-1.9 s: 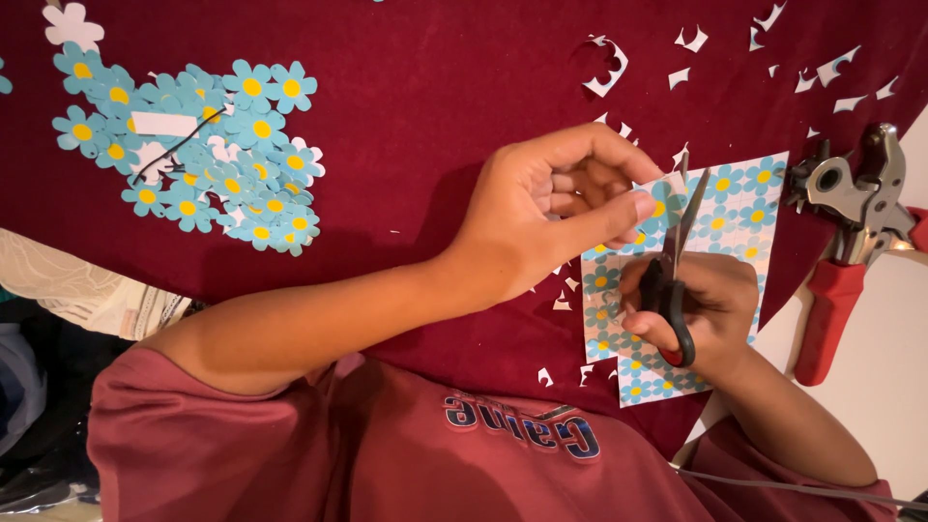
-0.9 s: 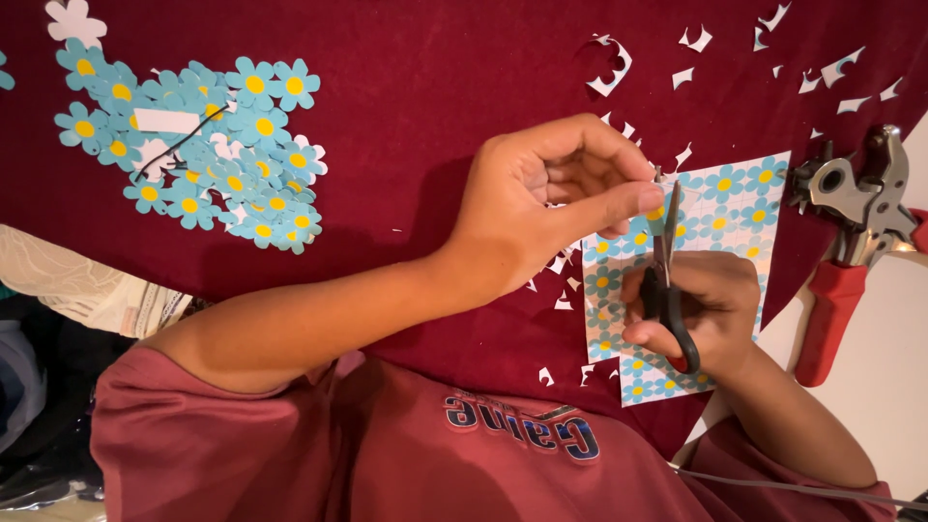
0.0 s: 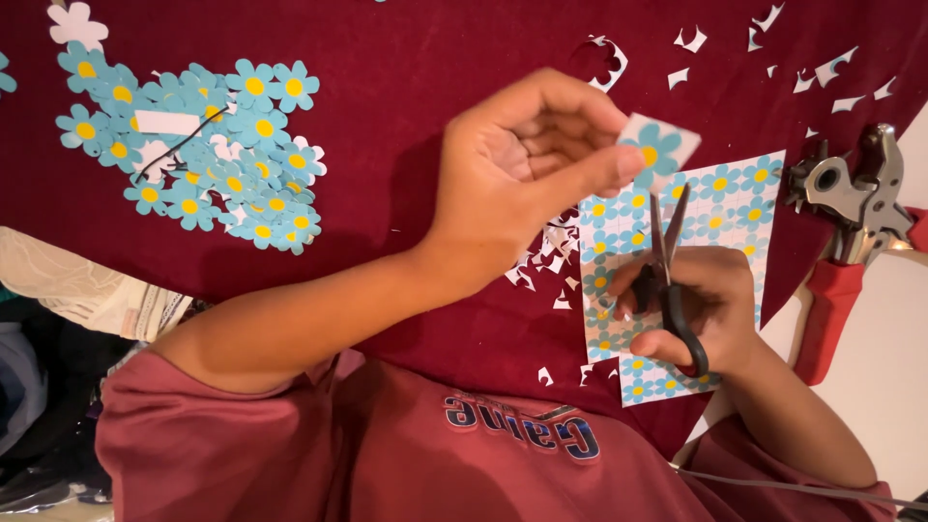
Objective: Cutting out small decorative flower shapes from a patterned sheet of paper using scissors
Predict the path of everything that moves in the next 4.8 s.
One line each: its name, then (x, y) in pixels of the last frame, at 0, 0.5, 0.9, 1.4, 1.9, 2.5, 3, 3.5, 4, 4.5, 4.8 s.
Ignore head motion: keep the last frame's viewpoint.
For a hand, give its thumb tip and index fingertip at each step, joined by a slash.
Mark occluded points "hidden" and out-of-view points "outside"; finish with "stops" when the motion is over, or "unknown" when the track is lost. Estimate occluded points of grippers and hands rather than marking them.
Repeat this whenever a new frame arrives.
black and red scissors: (666, 277) (661, 268) (661, 265) (701, 260) (768, 269) (676, 274) (664, 270) (663, 275) (669, 268) (674, 263) (676, 269)
small blue paper flower piece: (654, 152) (659, 199) (663, 198) (657, 183) (648, 265) (659, 221) (650, 240) (654, 243) (666, 246) (660, 232) (657, 239)
left hand: (642, 169)/(619, 130) (658, 206)/(625, 185) (653, 203)/(586, 173) (644, 193)/(604, 158) (649, 269)/(671, 250) (665, 239)/(661, 192) (662, 254)/(647, 209) (667, 252)/(639, 218) (667, 259)/(638, 220) (656, 233)/(647, 195) (656, 233)/(659, 220)
right hand: (635, 351)/(615, 296) (628, 340)/(625, 298) (621, 336)/(632, 310) (625, 304)/(630, 266) (666, 266)/(692, 248) (626, 348)/(625, 280) (624, 337)/(624, 305) (624, 340)/(618, 298) (630, 329)/(637, 315) (626, 317)/(621, 292) (635, 338)/(623, 292)

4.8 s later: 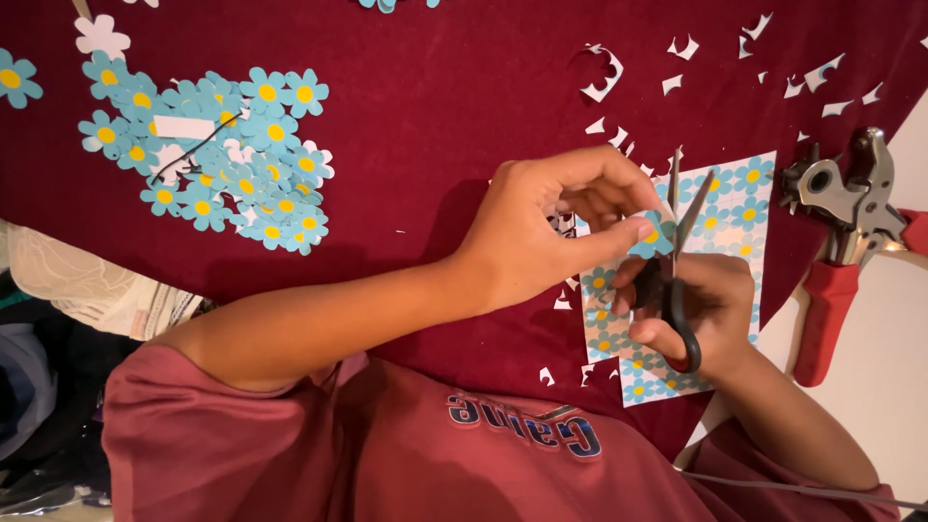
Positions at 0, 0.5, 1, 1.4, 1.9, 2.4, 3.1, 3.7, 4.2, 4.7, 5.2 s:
small blue paper flower piece: (652, 233) (645, 226) (650, 213) (655, 203) (652, 199) (651, 201) (666, 234) (668, 247) (668, 242) (658, 222) (658, 237)
left hand: (651, 228)/(654, 215) (642, 217)/(657, 201) (660, 245)/(645, 184) (646, 214)/(626, 168) (648, 204)/(610, 164) (647, 202)/(628, 168) (652, 255)/(631, 245) (660, 271)/(627, 270) (655, 266)/(624, 256) (651, 226)/(623, 223) (652, 242)/(633, 226)
right hand: (633, 333)/(622, 290) (626, 319)/(622, 290) (629, 315)/(631, 294) (626, 319)/(630, 291) (622, 322)/(633, 297) (619, 331)/(622, 294) (637, 334)/(626, 290) (636, 339)/(623, 314) (634, 332)/(621, 296) stops

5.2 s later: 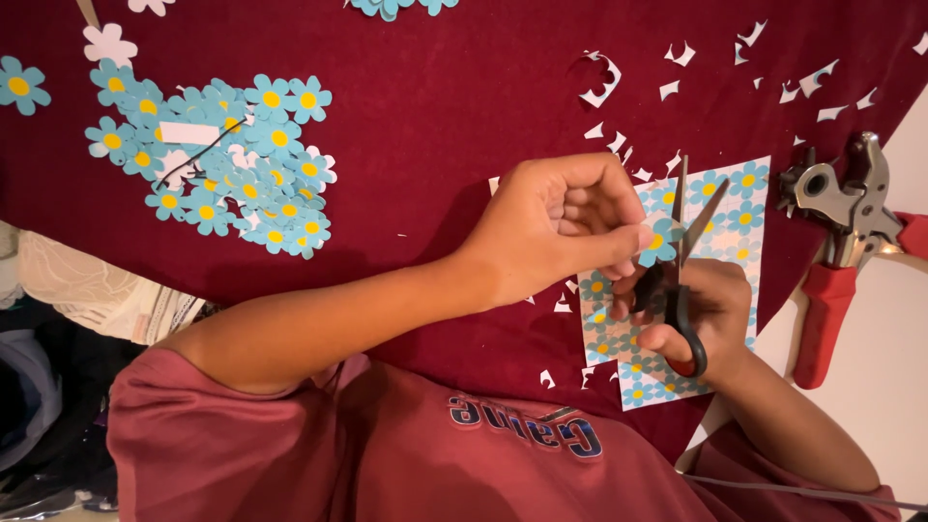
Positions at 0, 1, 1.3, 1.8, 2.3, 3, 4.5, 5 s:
black and red scissors: (679, 271) (669, 268) (662, 266) (664, 270) (672, 271) (682, 270) (667, 266) (655, 273)
small blue paper flower piece: (657, 241) (657, 215) (651, 208) (652, 216) (668, 240) (664, 238) (643, 210) (638, 210)
left hand: (651, 246)/(632, 230) (653, 236)/(628, 184) (651, 217)/(611, 172) (652, 223)/(627, 181) (658, 249)/(645, 230) (650, 246)/(646, 222) (644, 196)/(640, 184) (649, 202)/(601, 159)
right hand: (643, 343)/(626, 301) (633, 330)/(629, 300) (622, 328)/(628, 300) (630, 341)/(622, 297) (637, 331)/(622, 297) (639, 332)/(631, 299) (627, 328)/(634, 301) (620, 337)/(635, 319)

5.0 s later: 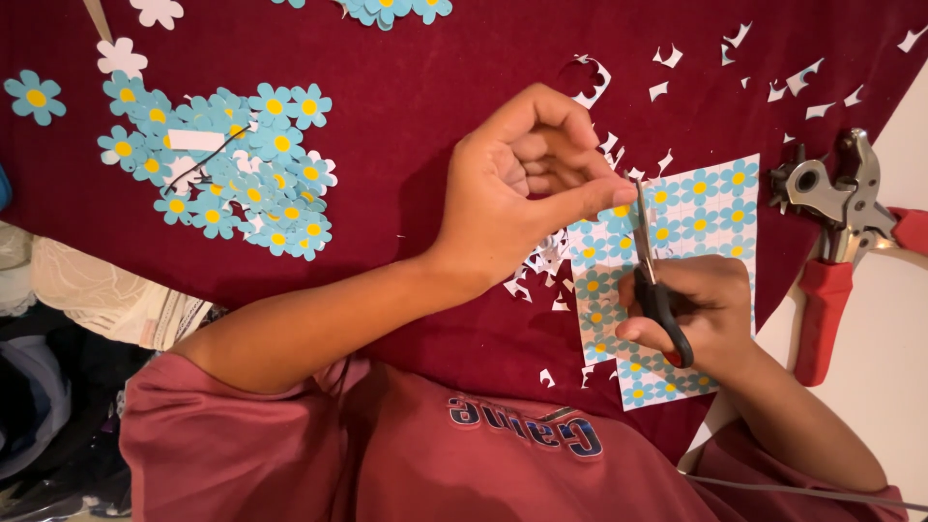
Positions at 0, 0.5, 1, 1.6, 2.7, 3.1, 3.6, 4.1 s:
small blue paper flower piece: (624, 204) (637, 200) (638, 212) (655, 207) (645, 239) (648, 243) (652, 233) (644, 242)
left hand: (635, 197)/(587, 156) (632, 201)/(579, 131) (638, 216)/(596, 136) (647, 248)/(635, 223) (644, 255)/(615, 265) (647, 261)/(617, 270) (646, 237)/(623, 245) (642, 234)/(626, 250)
right hand: (615, 332)/(630, 316) (617, 332)/(629, 314) (618, 341)/(619, 304) (634, 327)/(618, 292) (615, 339)/(603, 306) (625, 337)/(608, 299) (632, 324)/(624, 300) (629, 333)/(620, 299)

